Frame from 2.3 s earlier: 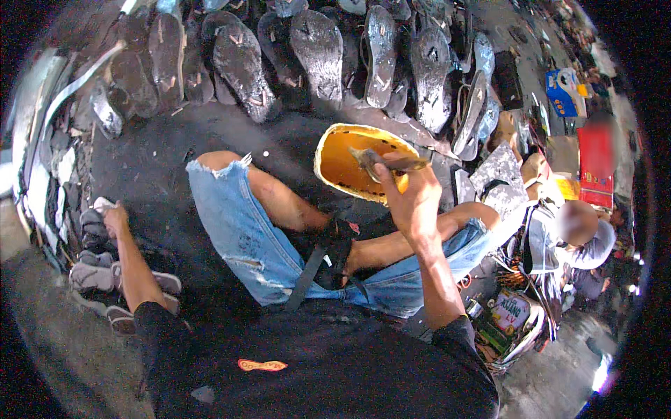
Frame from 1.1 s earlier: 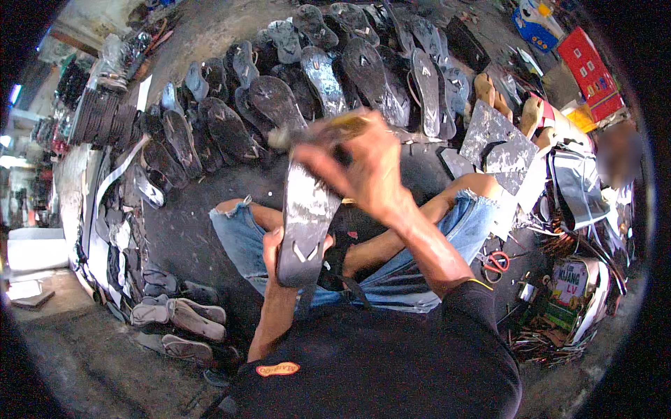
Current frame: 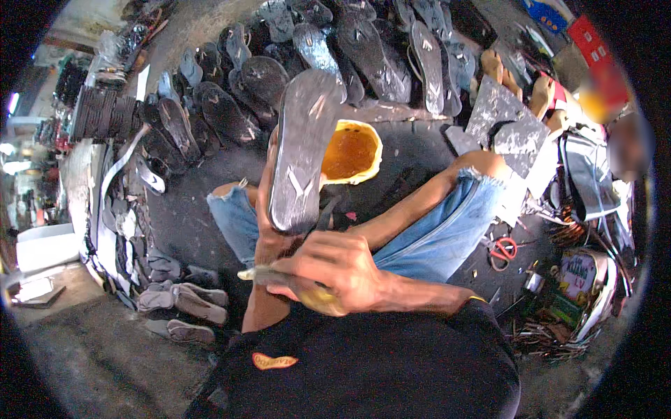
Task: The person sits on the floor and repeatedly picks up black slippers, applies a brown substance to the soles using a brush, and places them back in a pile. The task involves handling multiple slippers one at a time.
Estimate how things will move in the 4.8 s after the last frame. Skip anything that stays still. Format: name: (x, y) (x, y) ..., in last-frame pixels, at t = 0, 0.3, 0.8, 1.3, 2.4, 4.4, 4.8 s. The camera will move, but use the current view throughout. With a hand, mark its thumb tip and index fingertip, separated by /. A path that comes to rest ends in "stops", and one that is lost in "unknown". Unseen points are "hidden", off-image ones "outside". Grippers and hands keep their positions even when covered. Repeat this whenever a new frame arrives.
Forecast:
wooden-handled glue brush: (294, 285) (369, 151) (301, 258) (452, 72) (547, 38) (403, 82) (353, 144)
black-soled flip-flop: (304, 150) (304, 137) (306, 141) (243, 145) (51, 100) hidden hidden
black-soled flip-flop with pinkish top: (199, 306) (199, 306) (199, 306) (199, 306) hidden (197, 300) (170, 225)
left hand: (293, 169)/(295, 142) (265, 161)/(287, 140) (293, 157)/(302, 139) (263, 181)/(228, 157) (44, 96)/(52, 75) (210, 297)/(205, 303) (198, 257)/(186, 251)
right hand: (304, 219)/(313, 200) (315, 209)/(325, 187) (310, 225)/(319, 208) (443, 86)/(452, 79) (536, 38)/(540, 34) (401, 88)/(413, 76) (361, 141)/(367, 133)

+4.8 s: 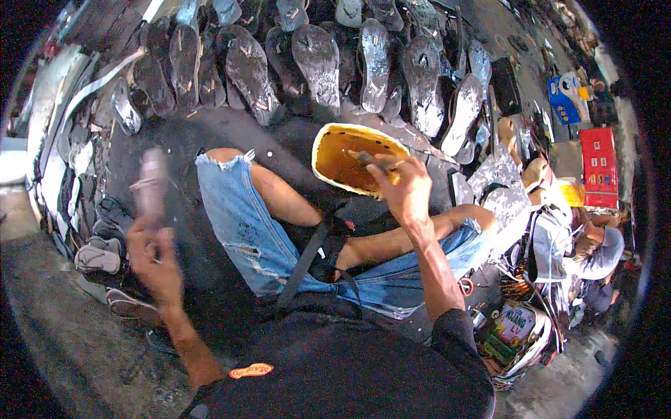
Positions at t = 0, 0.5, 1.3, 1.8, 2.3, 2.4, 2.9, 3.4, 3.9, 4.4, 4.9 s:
wooden-handled glue brush: (377, 160) (458, 175) (437, 123) (440, 150) (424, 182) (372, 234) (409, 209) (448, 144) (520, 125) (478, 146) (486, 144)
black-soled flip-flop with pinkish top: (152, 194) (272, 173) (336, 204) (371, 173) (378, 139) (370, 125) (369, 130) (363, 122) (305, 97) outside outside
black-soled flip-flop with pinkish top: (154, 271) (154, 271) (154, 271) (154, 271) (154, 271) (154, 271) (154, 271) (154, 271) (154, 271) (154, 271) (176, 256)
left hand: (166, 234)/(152, 223) (246, 203)/(265, 185) (287, 215)/(330, 199) (317, 153)/(345, 136) (314, 159)/(347, 144) (330, 156)/(341, 135) (311, 127)/(341, 120) (328, 139)/(330, 109) (261, 109)/(270, 75) outside (152, 235)/(147, 232)
right hand: (388, 162)/(394, 155) (452, 172)/(448, 166) (411, 144)/(432, 133) (382, 188)/(395, 176) (367, 200)/(389, 184) (359, 225)/(379, 208) (367, 222)/(377, 207) (404, 146)/(414, 147) (491, 113)/(492, 114) (455, 133)/(457, 137) (471, 136)/(473, 135)

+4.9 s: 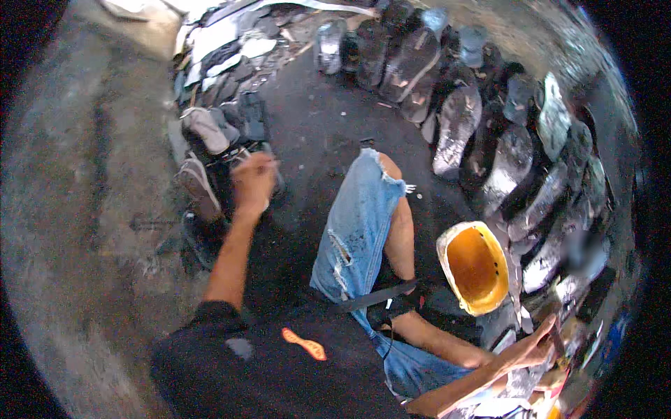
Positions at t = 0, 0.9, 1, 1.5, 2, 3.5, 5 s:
wooden-handled glue brush: (554, 330) (492, 329) (475, 330) (526, 271) (547, 320) (514, 315) (532, 326)
black-soled flip-flop with pinkish top: (281, 196) (372, 224) (381, 219) (434, 287) (448, 289) (516, 272) (526, 285)
left hand: (276, 162)/(274, 156) (346, 247)/(359, 227) (353, 247)/(365, 222) (393, 268)/(424, 275) (391, 255)/(423, 274) (469, 258)/(482, 247) (466, 213)/(487, 222)
right hand: (552, 316)/(553, 315) (496, 327)/(499, 327) (488, 333)/(492, 328) (497, 273)/(512, 275) (528, 304)/(538, 298) (496, 308)/(505, 306) (504, 317)/(514, 314)

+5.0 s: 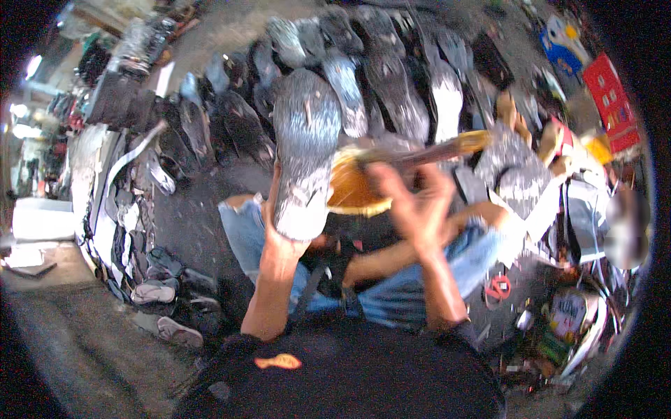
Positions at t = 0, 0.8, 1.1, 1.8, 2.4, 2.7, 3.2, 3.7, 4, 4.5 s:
wooden-handled glue brush: (419, 155) (480, 144) (470, 139) (432, 160) (308, 188) (355, 199) (361, 199) (374, 187) (358, 229) (351, 244)
black-soled flip-flop with pinkish top: (304, 155) (249, 64) stops
black flip-flop: hidden hidden hidden (235, 224) (300, 218) (292, 213) (318, 196) (319, 182) (317, 172) (312, 158)
left hand: (263, 173)/(290, 158) (236, 87)/(242, 87) (206, 251)/(203, 253) (245, 267)/(238, 256) (270, 228)/(303, 214) (260, 234)/(294, 222) (271, 222)/(301, 205) (287, 194)/(305, 175) (280, 183)/(307, 171) (296, 172)/(307, 154)
right hand: (382, 182)/(393, 170) (454, 136)/(460, 141) (456, 134)/(464, 136) (426, 159)/(429, 157) (309, 197)/(322, 176) (329, 200)/(347, 197) (334, 216)/(344, 206) (312, 246)/(324, 230) (331, 224)/(339, 208) (334, 255)/(337, 247)

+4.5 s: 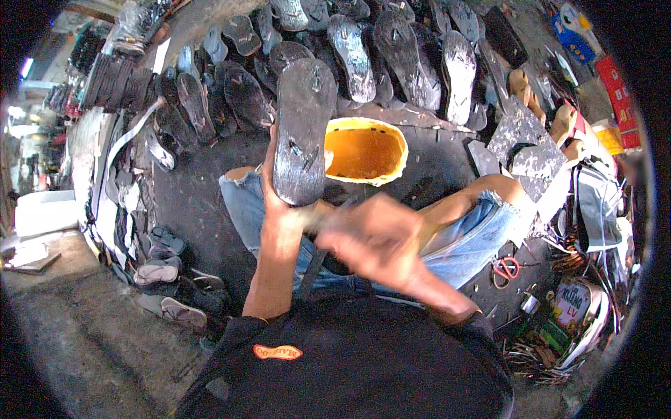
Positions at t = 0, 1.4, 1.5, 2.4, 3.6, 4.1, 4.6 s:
wooden-handled glue brush: (351, 225) (480, 99) (471, 94) (373, 141) (287, 133) (369, 106) (389, 123)
black flip-flop: (303, 131) (186, 42) (189, 48) stops
black-soled flip-flop with pinkish top: (183, 312) (183, 312) (183, 312) (184, 312) (284, 196) (299, 198) (311, 162)
left hand: (290, 147)/(301, 128) (185, 60)/(186, 60) (181, 67)/(183, 67) (175, 306)/(177, 315) (259, 207)/(288, 189) (266, 216)/(308, 204) (284, 180)/(307, 163)
right hand: (333, 238)/(337, 228) (447, 93)/(455, 97) (442, 92)/(451, 95) (372, 149)/(378, 139) (282, 168)/(301, 146) (342, 128)/(363, 110) (321, 185)/(331, 170)

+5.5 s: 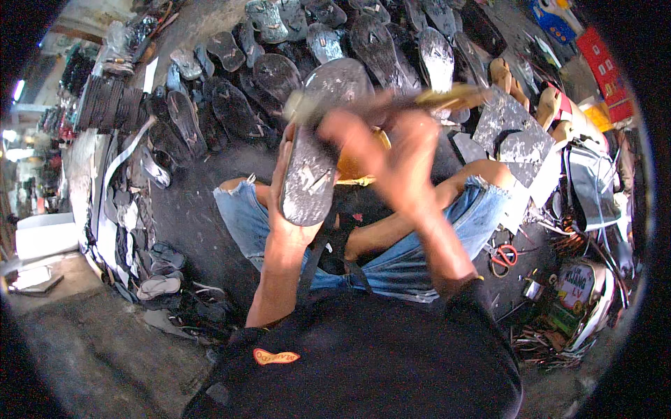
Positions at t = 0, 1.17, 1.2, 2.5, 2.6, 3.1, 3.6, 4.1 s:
wooden-handled glue brush: (383, 105) (443, 98) (455, 102) (357, 155) (391, 140) (452, 142) (306, 193) (400, 70)
black-soled flip-flop with pinkish top: (317, 145) outside outside hidden hidden (289, 6) stops
dark flip-flop with pale straps: (211, 297) hidden hidden (210, 298) (204, 291) (242, 211) (277, 198) (295, 199)
left hand: (307, 163)/(304, 135) (216, 3)/(224, 3) (235, 0)/outside (200, 285)/(202, 291) (196, 282)/(196, 287) (251, 245)/(249, 221) (247, 221)/(281, 206) (273, 225)/(293, 200)
right hand: (346, 137)/(351, 125) (422, 88)/(428, 89) (428, 91)/(433, 93) (366, 154)/(371, 146) (390, 139)/(394, 136) (437, 135)/(435, 131) (287, 187)/(290, 168) (349, 94)/(367, 88)

